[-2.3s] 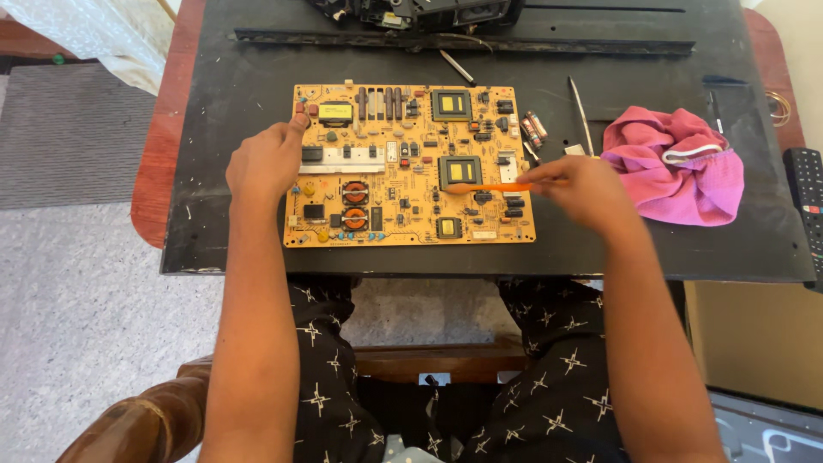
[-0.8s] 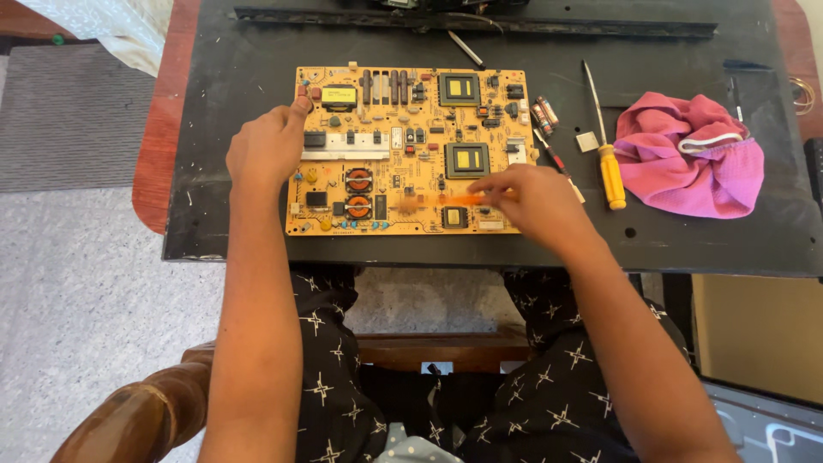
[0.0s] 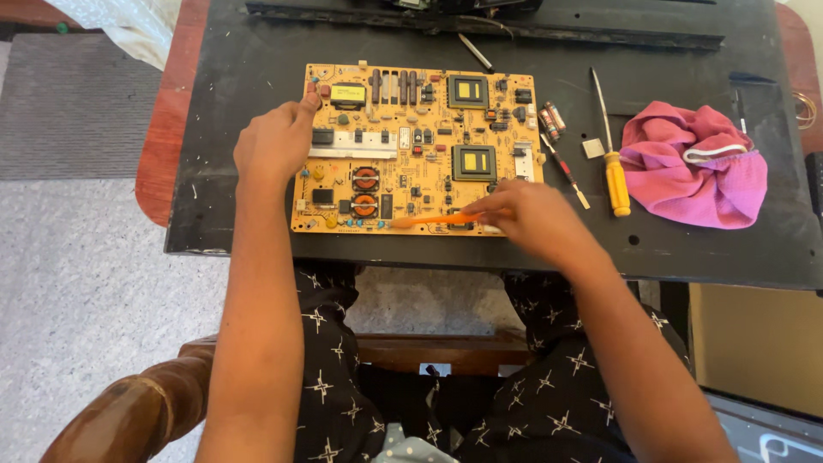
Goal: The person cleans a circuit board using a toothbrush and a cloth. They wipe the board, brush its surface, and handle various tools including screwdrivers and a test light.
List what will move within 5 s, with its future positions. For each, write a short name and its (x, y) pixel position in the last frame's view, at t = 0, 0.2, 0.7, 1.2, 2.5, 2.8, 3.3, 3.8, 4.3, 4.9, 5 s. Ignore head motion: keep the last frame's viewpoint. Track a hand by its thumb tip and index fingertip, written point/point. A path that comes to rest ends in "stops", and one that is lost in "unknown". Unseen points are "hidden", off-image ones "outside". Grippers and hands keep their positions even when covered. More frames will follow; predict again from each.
orange toothbrush: (445, 220) (438, 201) (457, 209) (459, 169) (505, 184) (537, 170) (589, 159) (574, 179) (574, 186) (583, 194) (568, 198)
right hand: (479, 223)/(465, 210) (483, 205)/(464, 195) (494, 215)/(481, 202) (488, 189)/(476, 176) (542, 190)/(534, 174) (567, 186)/(558, 169) (610, 176)/(604, 154) (602, 190)/(591, 171) (611, 209)/(597, 195) (617, 205)/(601, 188) (600, 212)/(584, 195)

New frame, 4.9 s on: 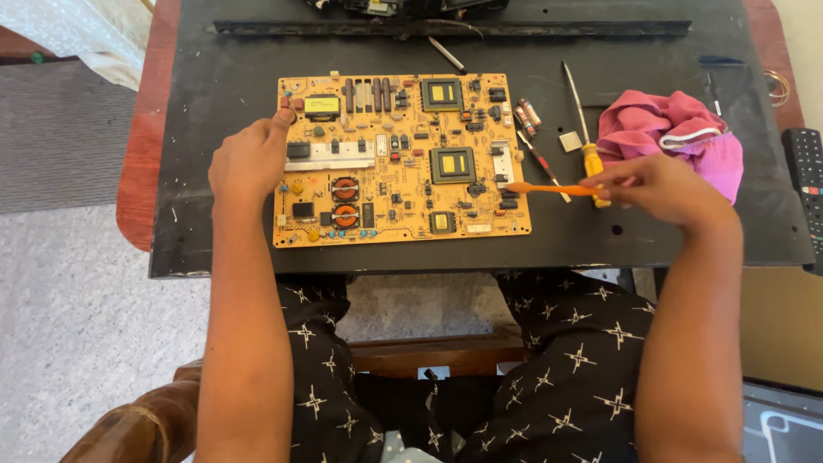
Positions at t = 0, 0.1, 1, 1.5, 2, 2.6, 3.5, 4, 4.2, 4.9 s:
orange toothbrush: (563, 189) (549, 194) (568, 219) (549, 196) (545, 139) (518, 134) (499, 125) (495, 151) (471, 144) (422, 156)
left hand: (284, 109)/(278, 127) (286, 109)/(278, 127) (284, 109)/(276, 128) (287, 110)/(279, 127) (288, 112)/(282, 129) (294, 114)/(287, 127) (295, 119)/(290, 132) (298, 120)/(294, 131) (297, 119)/(294, 132) (289, 112)/(293, 132)
right hand: (597, 198)/(580, 183) (580, 206)/(564, 191) (604, 221)/(586, 211) (581, 200)/(565, 185) (576, 160)/(564, 132) (534, 160)/(525, 133) (523, 165)/(506, 133) (524, 172)/(502, 145) (498, 167)/(477, 145) (453, 196)/(433, 160)

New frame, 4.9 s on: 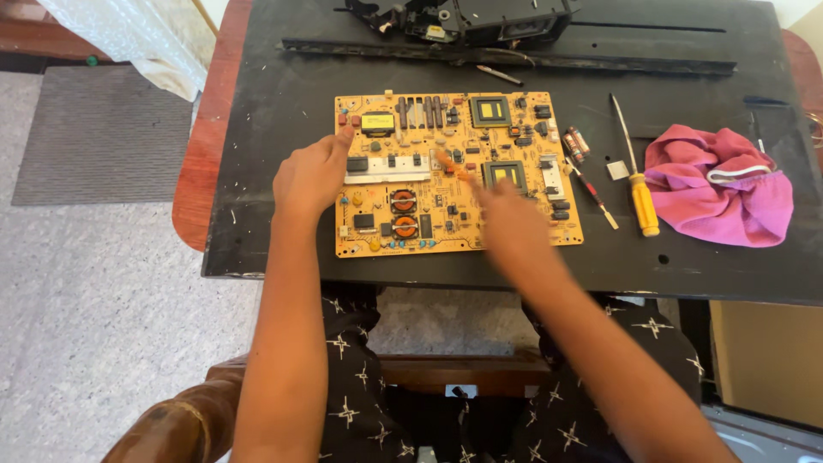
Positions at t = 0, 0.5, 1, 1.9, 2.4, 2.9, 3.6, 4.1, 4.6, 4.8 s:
orange toothbrush: (464, 176) (471, 175) (472, 203) (473, 237) (452, 264) (481, 239) (447, 237) (440, 228) (437, 222) (435, 209)
right hand: (492, 216)/(474, 181) (497, 222)/(485, 186) (486, 239)/(479, 209) (493, 283)/(482, 248) (493, 299)/(462, 257) (520, 244)/(489, 233) (488, 241)/(458, 230) (478, 239)/(451, 226) (470, 239)/(451, 222) (465, 231)/(447, 212)

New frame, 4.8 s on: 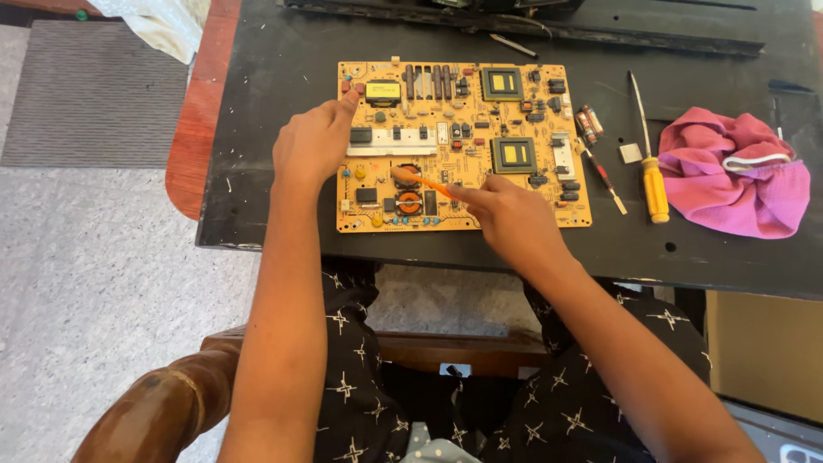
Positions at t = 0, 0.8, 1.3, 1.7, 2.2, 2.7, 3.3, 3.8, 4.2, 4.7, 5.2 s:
orange toothbrush: (438, 188) (442, 178) (429, 189) (434, 196) (453, 215) (441, 213) (401, 188) (392, 184) (439, 169) (406, 172) (421, 183)
right hand: (470, 212)/(452, 191) (471, 200)/(452, 181) (471, 221)/(441, 191) (480, 227)/(447, 197) (491, 239)/(463, 216) (482, 233)/(453, 212) (443, 219)/(411, 194) (432, 207)/(398, 186) (484, 191)/(448, 172) (455, 185)/(419, 172) (463, 199)/(430, 183)

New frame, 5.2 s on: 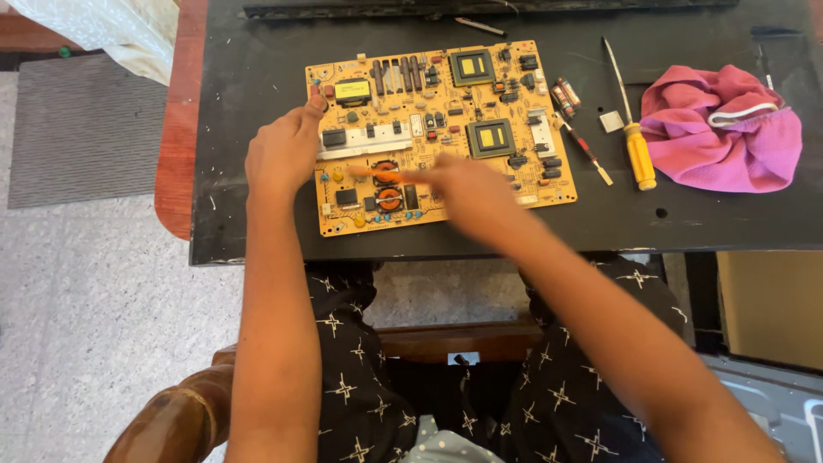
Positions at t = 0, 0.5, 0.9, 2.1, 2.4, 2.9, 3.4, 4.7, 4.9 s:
orange toothbrush: (399, 177) (379, 183) (437, 189) (499, 178) (488, 157) (499, 139) (517, 118) (517, 123) (460, 131)
right hand: (443, 188)/(408, 176) (432, 189)/(391, 180) (477, 198)/(443, 183) (537, 182)/(513, 165) (520, 180)/(496, 160) (522, 159)/(502, 137) (533, 140)/(517, 123) (524, 152)/(520, 140) (493, 165)/(481, 138)

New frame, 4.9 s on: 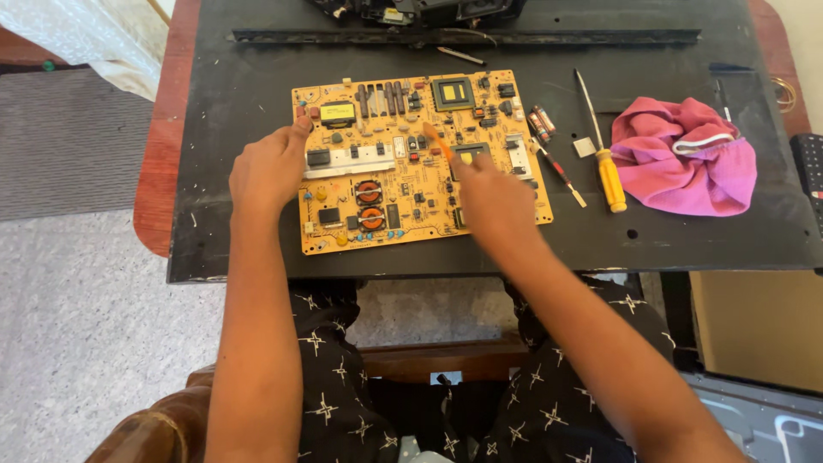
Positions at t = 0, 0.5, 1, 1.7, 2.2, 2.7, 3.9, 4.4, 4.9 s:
orange toothbrush: (446, 152) (406, 174) (388, 144) (319, 159) (288, 175) (315, 170) (336, 151) (331, 152) (309, 158)
left hand: (304, 117)/(301, 135) (304, 116)/(300, 139) (369, 141)/(375, 141) (318, 177)/(316, 152) (280, 173)/(282, 173) (305, 173)/(293, 174) (326, 155)/(312, 153) (329, 157)/(316, 153) (307, 162)/(290, 159)
right hand: (477, 185)/(466, 159) (444, 211)/(425, 180) (417, 199)/(412, 155) (463, 165)/(470, 107) (476, 165)/(485, 110) (474, 171)/(480, 117) (466, 180)/(467, 128) stops

